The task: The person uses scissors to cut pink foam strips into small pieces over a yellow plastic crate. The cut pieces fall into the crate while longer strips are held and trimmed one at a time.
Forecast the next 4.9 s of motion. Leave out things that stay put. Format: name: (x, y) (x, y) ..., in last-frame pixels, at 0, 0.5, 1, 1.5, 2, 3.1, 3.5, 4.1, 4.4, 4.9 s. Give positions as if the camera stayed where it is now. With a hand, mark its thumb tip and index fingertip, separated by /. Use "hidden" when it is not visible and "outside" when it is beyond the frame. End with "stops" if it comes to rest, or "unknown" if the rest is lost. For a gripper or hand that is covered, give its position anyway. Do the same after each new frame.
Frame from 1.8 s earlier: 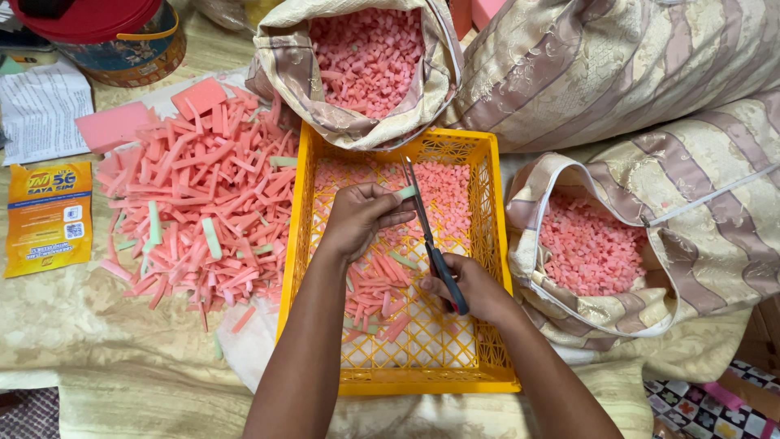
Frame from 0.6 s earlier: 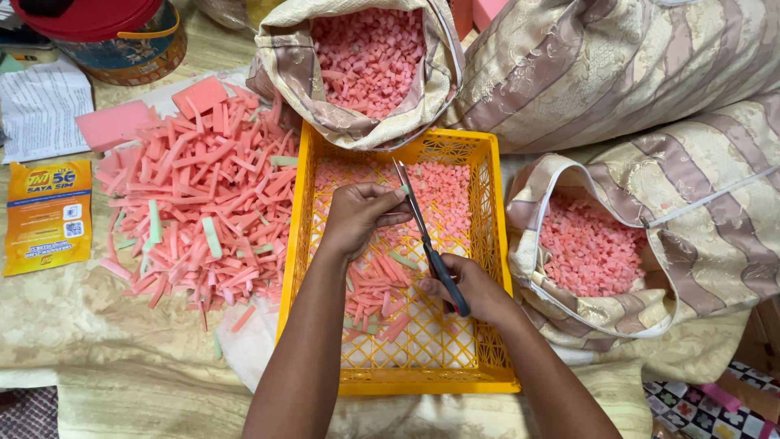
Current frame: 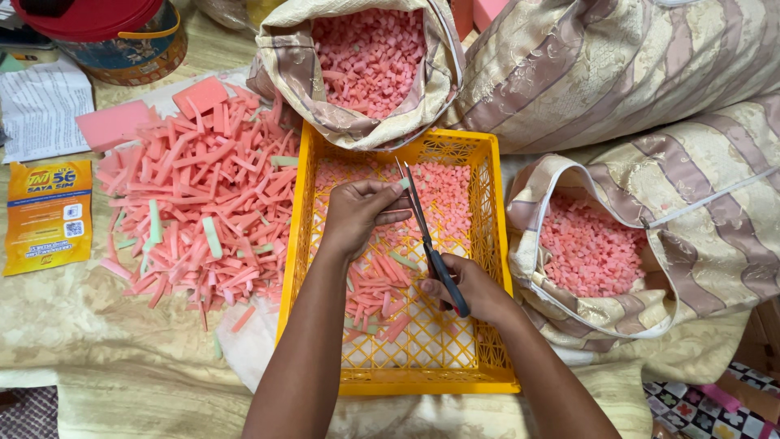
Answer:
dark-handled scissors: (429, 241) (454, 230) (468, 220) (467, 219) (453, 230) (441, 237) stops
pale green foam strip: (405, 260) (405, 260) (409, 237) (413, 213) (418, 186) stops
left hand: (395, 185)/(401, 191) (390, 186)/(392, 195) (408, 269)/(415, 260) (420, 225)/(420, 226) (403, 192)/(403, 193) (403, 187)/(402, 187) (406, 186)/(403, 189) (411, 191)/(407, 195) stops
right hand: (421, 284)/(428, 278) (445, 254)/(441, 264) (459, 245)/(443, 260) (457, 247)/(444, 262) (443, 256)/(439, 275) (430, 273)/(430, 272) (429, 272)/(433, 272) (429, 274)/(434, 273) (427, 276)/(435, 278) (430, 278)/(436, 281)

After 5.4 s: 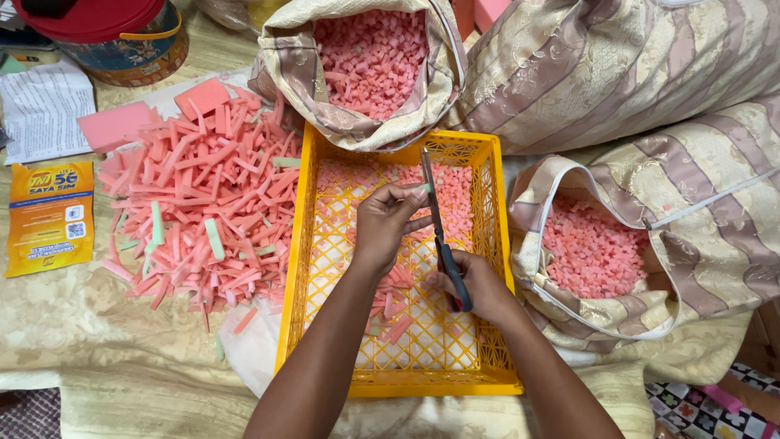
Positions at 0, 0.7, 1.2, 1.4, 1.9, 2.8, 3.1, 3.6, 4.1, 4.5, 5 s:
dark-handled scissors: (440, 237) (440, 236) (439, 237) (440, 237) (478, 217) (475, 220) (475, 219) (451, 233) (445, 233) stops
pink foam strip: hidden hidden hidden hidden hidden (419, 273) (420, 244) (422, 185) (415, 185) (419, 184) (424, 186)
left hand: (417, 195)/(419, 196) (416, 194)/(422, 192) (418, 193)/(424, 191) (415, 192)/(420, 192) (388, 241)/(385, 242) (400, 268)/(407, 260) (408, 240)/(407, 238) (406, 189)/(407, 186) (408, 189)/(409, 186) (408, 190)/(410, 187) (412, 191)/(419, 186)
right hand: (428, 277)/(436, 280) (429, 277)/(436, 283) (429, 278)/(433, 281) (428, 275)/(435, 276) (464, 244)/(449, 251) (457, 247)/(451, 257) (456, 247)/(450, 257) (437, 266)/(439, 272) (431, 270)/(437, 277) (432, 270)/(435, 272) (432, 270)/(432, 269)

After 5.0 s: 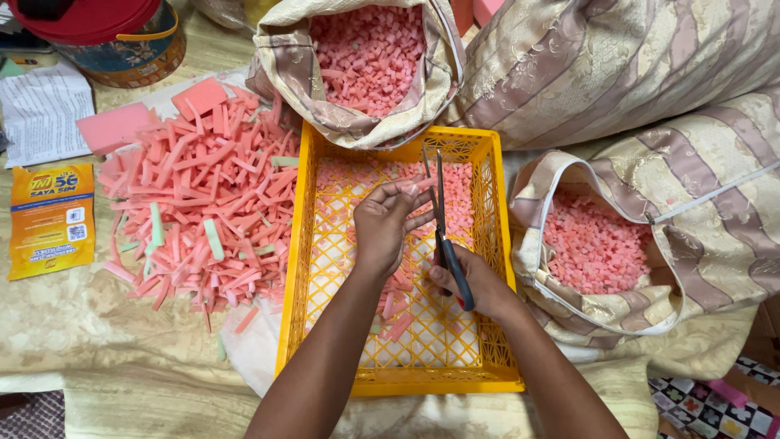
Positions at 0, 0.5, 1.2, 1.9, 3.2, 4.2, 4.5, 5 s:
dark-handled scissors: (441, 233) (440, 232) (438, 232) (438, 232) (468, 216) (451, 229) (443, 233) (441, 232)
left hand: (409, 190)/(416, 185) (413, 190)/(419, 185) (417, 191)/(421, 182) (414, 190)/(420, 186) (379, 258)/(394, 248) (410, 198)/(411, 198) (401, 187)/(405, 191) (401, 186)/(404, 191)
right hand: (430, 269)/(430, 268) (430, 271)/(431, 269) (429, 274)/(435, 276) (429, 273)/(434, 274) (452, 246)/(447, 257) (436, 261)/(443, 269) (434, 268)/(436, 274) (430, 273)/(437, 277)

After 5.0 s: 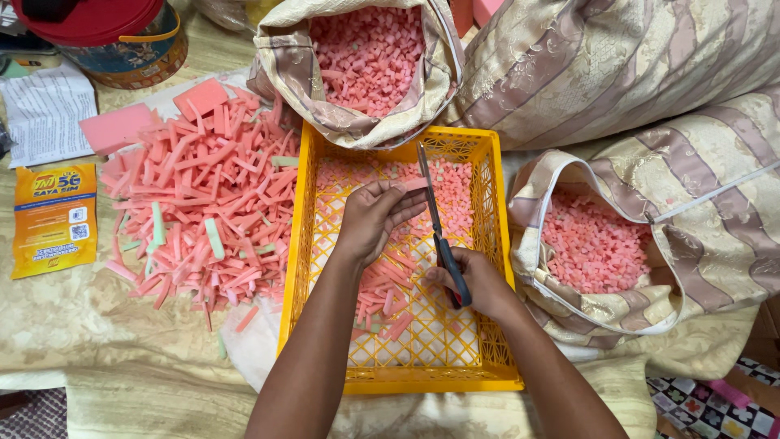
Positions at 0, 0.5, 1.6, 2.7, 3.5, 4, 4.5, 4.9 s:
dark-handled scissors: (439, 232) (438, 232) (439, 233) (438, 232) (439, 232) (437, 233) (442, 228) (467, 216)
left hand: (399, 186)/(402, 191) (405, 188)/(409, 191) (410, 189)/(414, 189) (414, 190)/(419, 193) (415, 191)/(422, 189) (415, 190)/(423, 188) (415, 189)/(418, 195) (397, 257)/(409, 249)
right hand: (428, 272)/(435, 277) (427, 271)/(433, 272) (426, 275)/(434, 238) (427, 273)/(425, 256) (426, 273)/(428, 262) (426, 274)/(424, 253) (433, 264)/(434, 260) (445, 247)/(444, 229)

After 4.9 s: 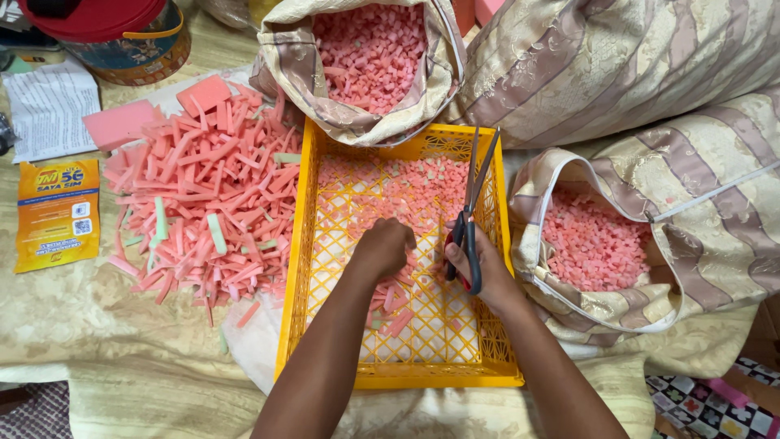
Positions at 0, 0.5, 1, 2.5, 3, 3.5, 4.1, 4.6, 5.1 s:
dark-handled scissors: (468, 215) (471, 213) (460, 219) (438, 231) (436, 232) (437, 235) (445, 226) stops
pink foam strip: hidden (413, 236) (418, 197) (414, 189) (414, 188) (418, 193) (424, 186) stops
left hand: (398, 256)/(411, 248) (411, 242)/(409, 237) (425, 204)/(421, 195) (410, 192)/(402, 193) (410, 192)/(403, 195) (410, 197)/(407, 199) (424, 191)/(426, 185) (418, 191)/(421, 191) (418, 189)/(422, 191)
right hand: (446, 245)/(445, 227) (453, 243)/(451, 229) (445, 248)/(443, 236) (430, 272)/(435, 264) (429, 275)/(428, 257) (426, 277)/(428, 256) (430, 263)/(434, 252) (431, 264)/(436, 257) (431, 267)/(430, 249)

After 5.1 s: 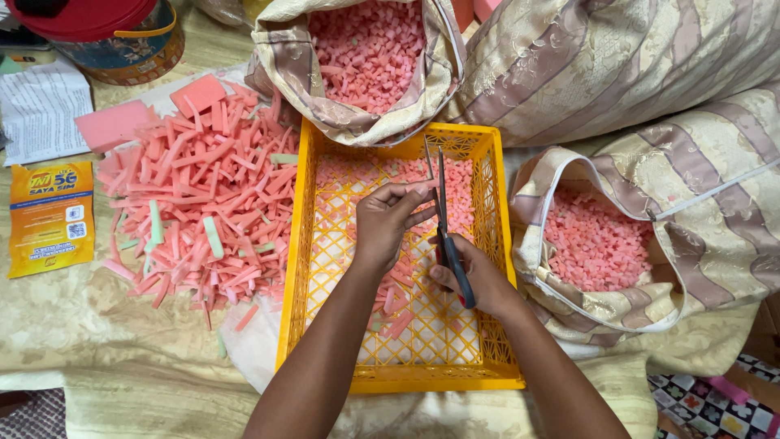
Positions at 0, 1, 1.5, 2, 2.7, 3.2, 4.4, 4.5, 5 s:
dark-handled scissors: (442, 229) (443, 230) (441, 232) (441, 232) (442, 232) (440, 231) (494, 210) stops
left hand: (417, 190)/(422, 192) (416, 189)/(419, 190) (415, 188)/(421, 187) (411, 186)/(419, 181) (417, 189)/(423, 187) (420, 191)/(425, 190) (396, 315)/(391, 314) (395, 299)/(393, 300) (409, 305)/(423, 264)
right hand: (431, 269)/(430, 250) (429, 267)/(428, 250) (427, 273)/(426, 247) (428, 273)/(429, 255) (427, 273)/(426, 250) (428, 270)/(435, 264) (476, 237)/(467, 221) stops

